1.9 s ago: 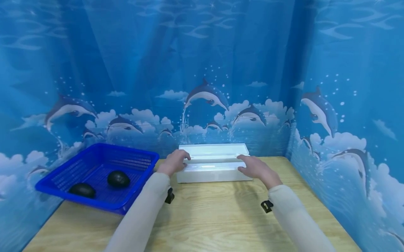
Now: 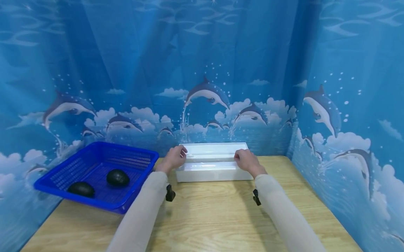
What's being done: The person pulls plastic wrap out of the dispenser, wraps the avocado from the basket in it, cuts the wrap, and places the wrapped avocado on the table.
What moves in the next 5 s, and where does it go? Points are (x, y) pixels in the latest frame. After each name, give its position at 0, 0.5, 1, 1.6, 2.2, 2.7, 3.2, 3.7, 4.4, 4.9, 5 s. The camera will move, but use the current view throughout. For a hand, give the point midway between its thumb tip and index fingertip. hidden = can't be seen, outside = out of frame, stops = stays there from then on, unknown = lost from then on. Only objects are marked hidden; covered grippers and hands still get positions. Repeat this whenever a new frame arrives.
clear plastic wrap sheet: (212, 163) (213, 162) (214, 160) (214, 157) (215, 153) (215, 151) (215, 149) (215, 145) (216, 141) (216, 138) (216, 138)
left hand: (186, 156) (188, 156) (186, 156) (184, 152) (183, 149) (182, 144) (182, 138) (181, 132) (179, 124) (178, 120) (178, 119)
right hand: (235, 160) (236, 160) (242, 159) (242, 153) (244, 148) (245, 143) (246, 138) (248, 131) (249, 124) (251, 119) (251, 118)

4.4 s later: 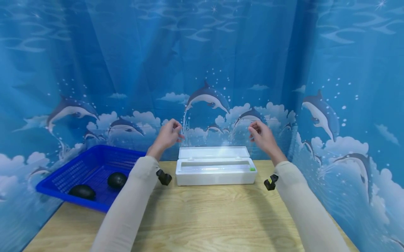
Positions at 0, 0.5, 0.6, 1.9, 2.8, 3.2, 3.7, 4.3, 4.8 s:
clear plastic wrap sheet: (216, 144) (216, 142) (216, 141) (217, 136) (219, 152) (220, 167) (220, 187) (220, 201) (218, 203)
left hand: (180, 127) (179, 123) (179, 122) (178, 113) (178, 144) (182, 163) (186, 193) (183, 227) (181, 238)
right hand: (249, 127) (250, 122) (251, 122) (256, 113) (264, 147) (264, 163) (259, 190) (261, 218) (261, 230)

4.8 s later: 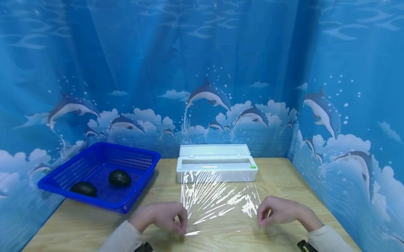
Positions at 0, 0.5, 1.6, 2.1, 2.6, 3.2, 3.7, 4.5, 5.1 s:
left hand: (181, 235) (182, 239) (182, 228) (168, 194) (147, 174) (128, 166) (122, 167) stops
right hand: (262, 227) (261, 230) (257, 218) (257, 174) (253, 168) (249, 168) stops

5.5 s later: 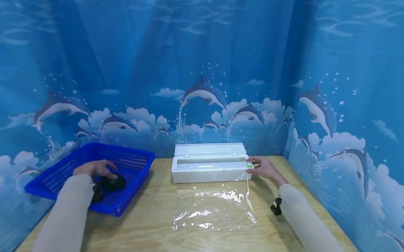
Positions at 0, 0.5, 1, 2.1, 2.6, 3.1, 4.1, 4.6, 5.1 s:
dark green avocado: (114, 182) (117, 183) (115, 170) (130, 162) (137, 161) (147, 162) (170, 169) (178, 173) (190, 181)
left hand: (115, 174) (119, 177) (117, 167) (132, 159) (141, 157) (150, 158) (172, 166) (180, 171) (191, 178)

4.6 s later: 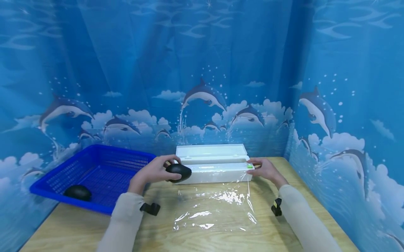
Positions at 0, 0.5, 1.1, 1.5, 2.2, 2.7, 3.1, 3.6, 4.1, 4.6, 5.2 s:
dark green avocado: (179, 173) (190, 180) (201, 187) (208, 191) (214, 195) (217, 197) stops
left hand: (181, 171) (192, 178) (203, 186) (211, 190) (217, 194) (219, 196) stops

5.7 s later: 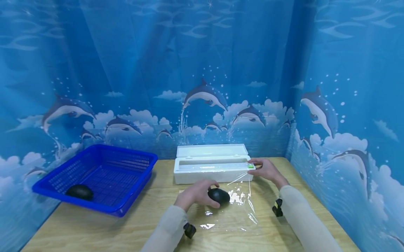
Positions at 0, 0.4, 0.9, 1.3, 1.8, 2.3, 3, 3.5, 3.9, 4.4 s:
left hand: (219, 197) (216, 196) (209, 195) (204, 196) (197, 204) (193, 220) (190, 230) (190, 225) (191, 227) (190, 229)
right hand: (247, 167) (248, 167) (248, 167) (248, 168) (245, 177) (237, 190) (239, 190) (236, 192) (233, 196) (232, 197)

